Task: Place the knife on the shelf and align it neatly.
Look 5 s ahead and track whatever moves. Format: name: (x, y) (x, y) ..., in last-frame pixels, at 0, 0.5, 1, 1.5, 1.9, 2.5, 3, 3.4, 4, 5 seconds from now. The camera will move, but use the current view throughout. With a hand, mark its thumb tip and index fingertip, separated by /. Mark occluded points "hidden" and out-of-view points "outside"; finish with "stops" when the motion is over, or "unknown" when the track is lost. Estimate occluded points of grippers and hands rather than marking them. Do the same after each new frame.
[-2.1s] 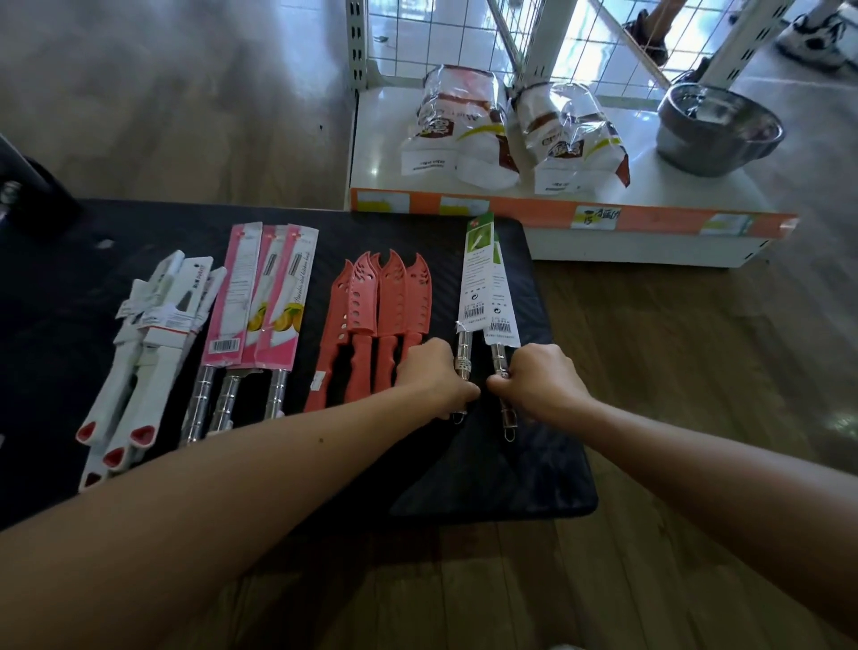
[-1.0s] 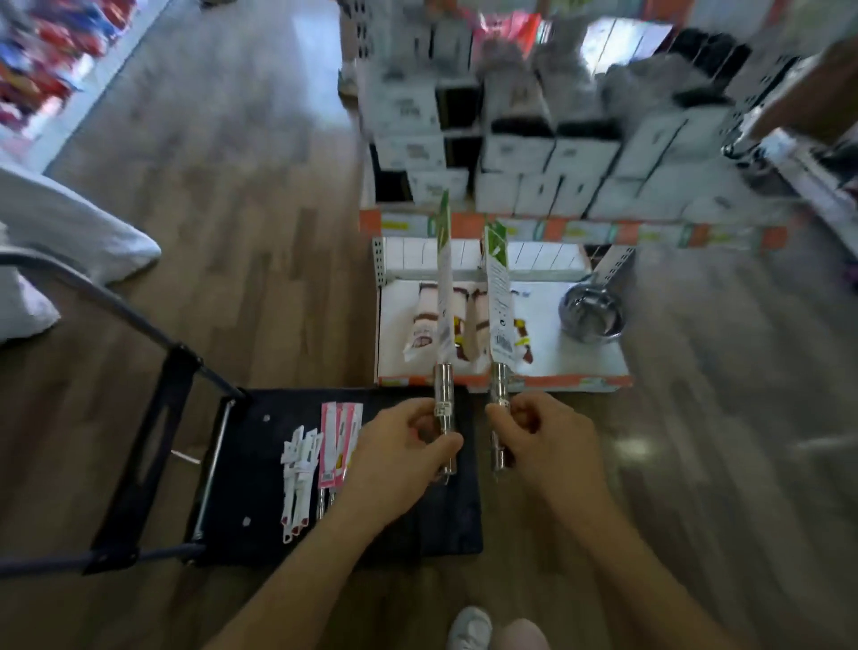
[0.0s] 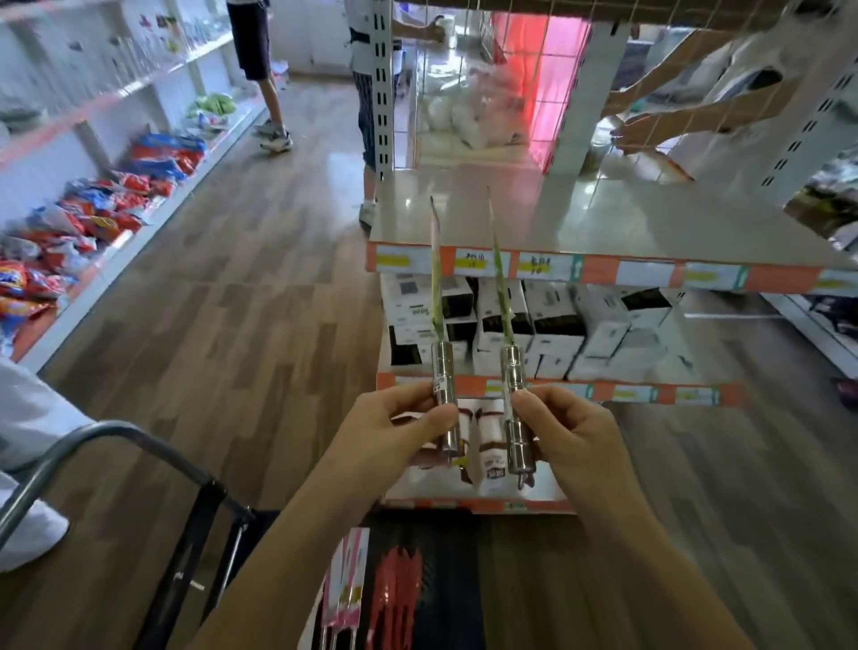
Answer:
steel-handled knife in green sleeve: (441, 335) (455, 187) (426, 160) (420, 163) (413, 168) (415, 153) (415, 153) (415, 153) (415, 153) (411, 175)
steel-handled knife in green sleeve: (509, 342) (488, 217) (468, 167) (456, 176) (454, 179) (461, 174) (469, 173) (449, 187) (436, 192) (432, 194)
left hand: (458, 406)/(471, 387) (457, 266)/(470, 255) (424, 225)/(432, 225) (425, 221)/(430, 226) (432, 221)/(415, 236) (438, 187)/(423, 190) (455, 193)/(459, 195) (437, 197)/(440, 206) (430, 209)/(428, 209) (410, 231)/(406, 222)
right hand: (508, 393)/(499, 408) (493, 260)/(485, 274) (472, 209)/(471, 214) (464, 214)/(459, 220) (463, 213)/(456, 219) (466, 204)/(460, 214) (469, 205)/(461, 210) (446, 217)/(443, 225) (426, 221)/(431, 231) (422, 224)/(431, 234)

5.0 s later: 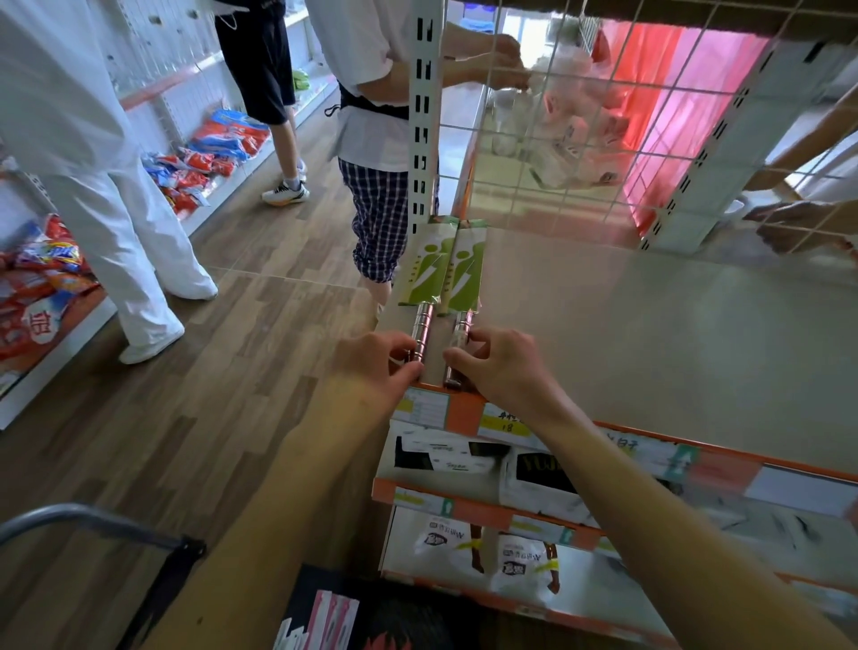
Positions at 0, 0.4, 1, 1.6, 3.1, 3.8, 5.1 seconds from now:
left hand: (423, 356)/(422, 331) (427, 352)/(424, 330) (428, 372)/(427, 337) (358, 498)/(357, 426) outside outside outside
right hand: (444, 342)/(458, 347) (442, 340)/(458, 349) (455, 335)/(472, 332) (428, 483)/(451, 436) outside outside outside

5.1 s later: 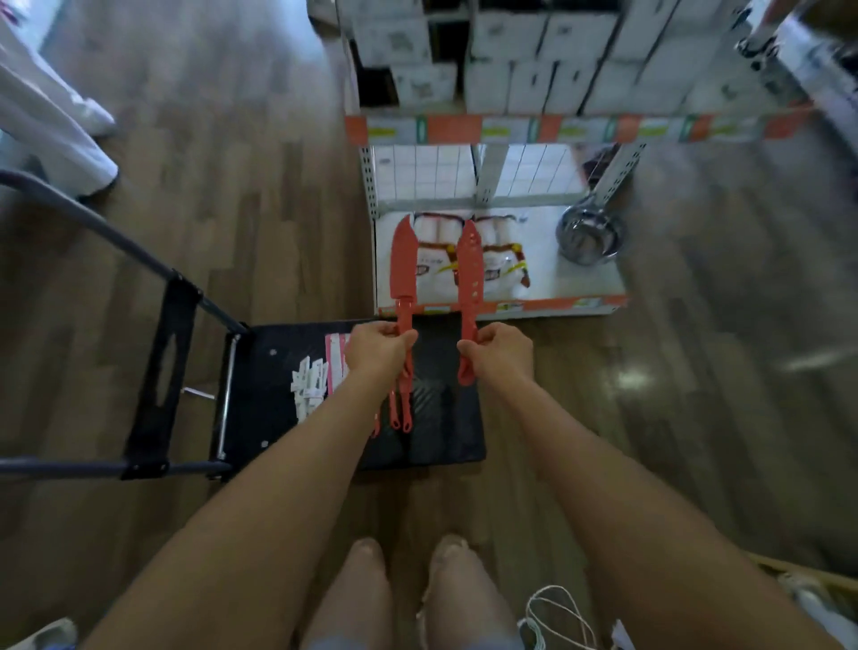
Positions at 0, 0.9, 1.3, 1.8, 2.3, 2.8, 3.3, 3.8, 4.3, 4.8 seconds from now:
red sheathed knife: (404, 295) outside outside outside outside outside outside outside outside outside
red sheathed knife: (469, 298) outside outside outside outside outside outside outside outside outside
left hand: (415, 330)/(407, 328) (567, 9)/(548, 29) outside outside outside outside outside outside stops
right hand: (454, 337)/(462, 345) (614, 26)/(623, 42) outside outside outside outside outside outside outside outside

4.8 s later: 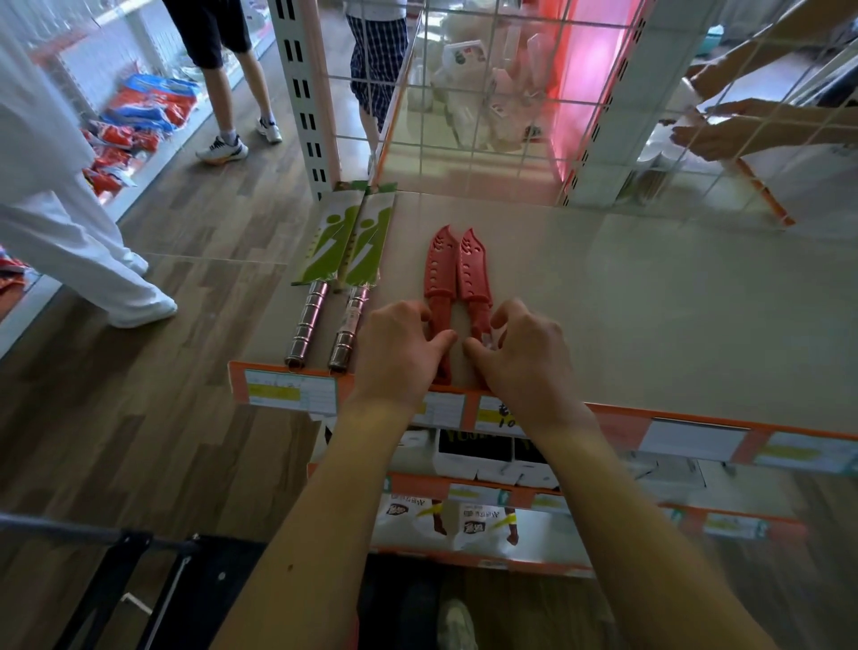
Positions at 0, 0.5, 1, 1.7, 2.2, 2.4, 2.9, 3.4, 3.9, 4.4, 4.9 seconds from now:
left hand: (459, 321)/(440, 309) (463, 324)/(437, 295) (461, 338)/(437, 312) (377, 494)/(362, 415) outside outside outside outside outside outside outside
right hand: (465, 329)/(489, 316) (467, 323)/(487, 315) (465, 325)/(485, 317) (418, 500)/(442, 458) outside outside outside outside outside outside outside

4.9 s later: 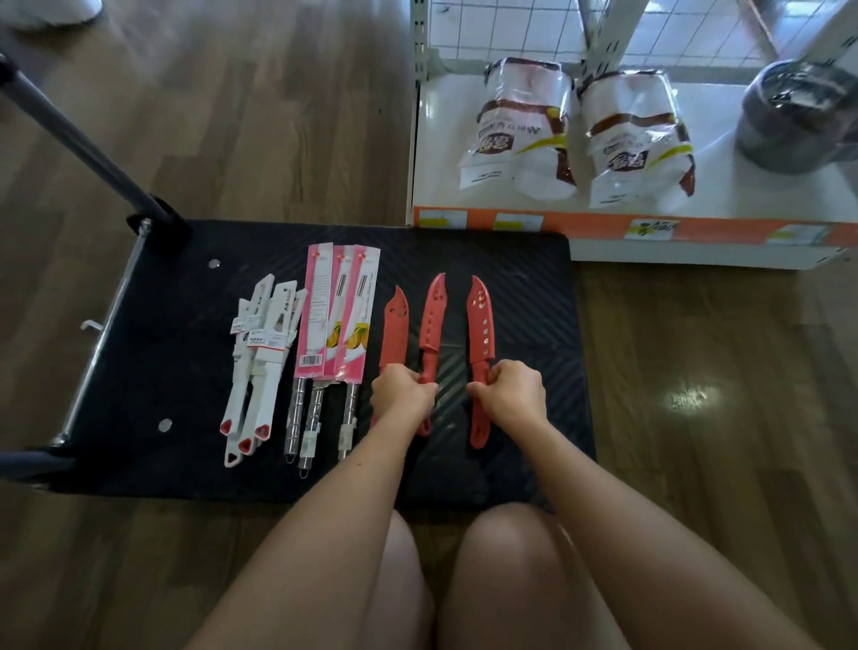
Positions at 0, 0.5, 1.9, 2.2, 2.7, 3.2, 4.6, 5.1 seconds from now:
red sheathed knife: (430, 348) outside hidden hidden hidden hidden hidden hidden
red sheathed knife: (481, 358) (820, 20) hidden hidden hidden hidden hidden hidden
left hand: (437, 380)/(423, 379) (623, 98)/(559, 135) unknown
right hand: (471, 379)/(483, 388) (756, 116)/(789, 141) unknown

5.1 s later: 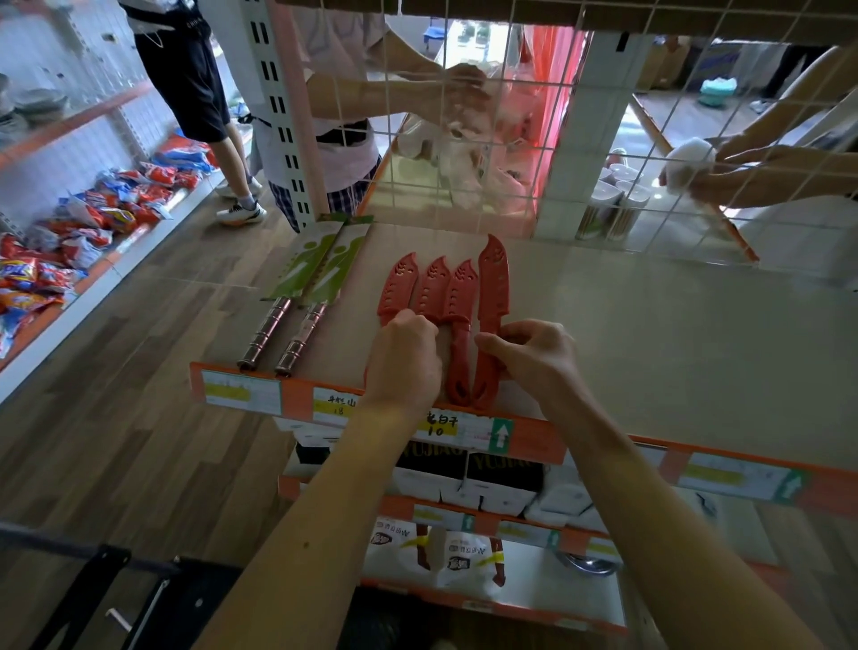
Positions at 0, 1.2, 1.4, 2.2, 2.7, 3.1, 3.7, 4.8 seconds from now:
left hand: (432, 337)/(437, 337) (457, 339)/(447, 317) (466, 344)/(462, 328) (474, 343)/(470, 337) (462, 358)/(448, 334) (410, 435)/(400, 370) outside outside
right hand: (473, 332)/(484, 341) (488, 347)/(508, 339) (489, 344)/(510, 337) (475, 335)/(495, 331) (481, 347)/(495, 344) (432, 423)/(451, 400) outside outside

